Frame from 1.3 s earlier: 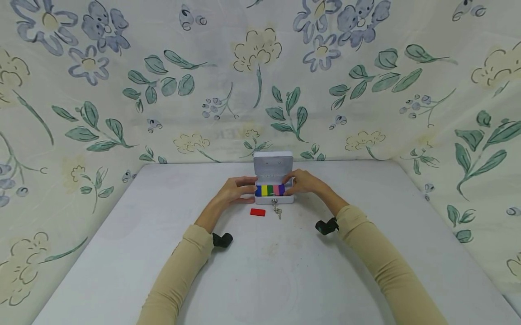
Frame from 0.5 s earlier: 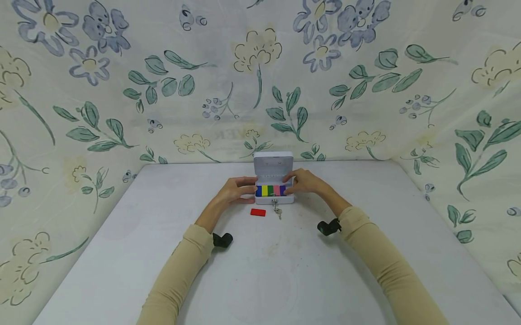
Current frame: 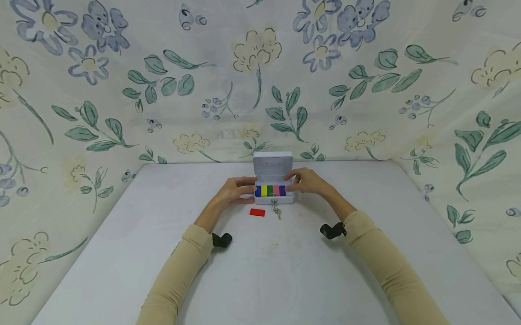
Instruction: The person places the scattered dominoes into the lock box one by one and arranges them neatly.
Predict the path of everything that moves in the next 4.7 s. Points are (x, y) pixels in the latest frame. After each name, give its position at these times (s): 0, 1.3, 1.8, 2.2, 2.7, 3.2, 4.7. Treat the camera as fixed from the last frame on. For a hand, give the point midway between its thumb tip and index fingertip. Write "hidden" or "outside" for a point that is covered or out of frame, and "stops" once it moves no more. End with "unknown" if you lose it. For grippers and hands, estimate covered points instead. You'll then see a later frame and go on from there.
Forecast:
left hand: (251, 184) (251, 184) (251, 184) (251, 184) (251, 185) (246, 195) (250, 214)

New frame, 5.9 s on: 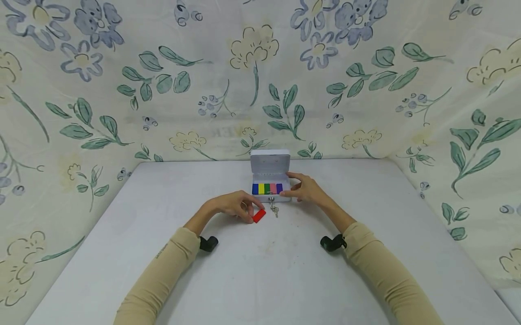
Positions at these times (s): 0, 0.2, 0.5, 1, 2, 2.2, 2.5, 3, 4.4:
red domino: (259, 216) (259, 216) (259, 215) (259, 212) (262, 188) (263, 184) (267, 181) (275, 182) (283, 185)
left hand: (252, 217) (252, 216) (252, 215) (252, 212) (256, 190) (257, 186) (260, 183) (270, 183) (277, 186)

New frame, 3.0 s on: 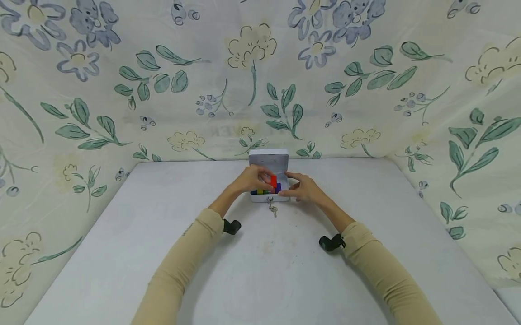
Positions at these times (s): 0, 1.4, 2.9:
red domino: (274, 181) (282, 185) (284, 186)

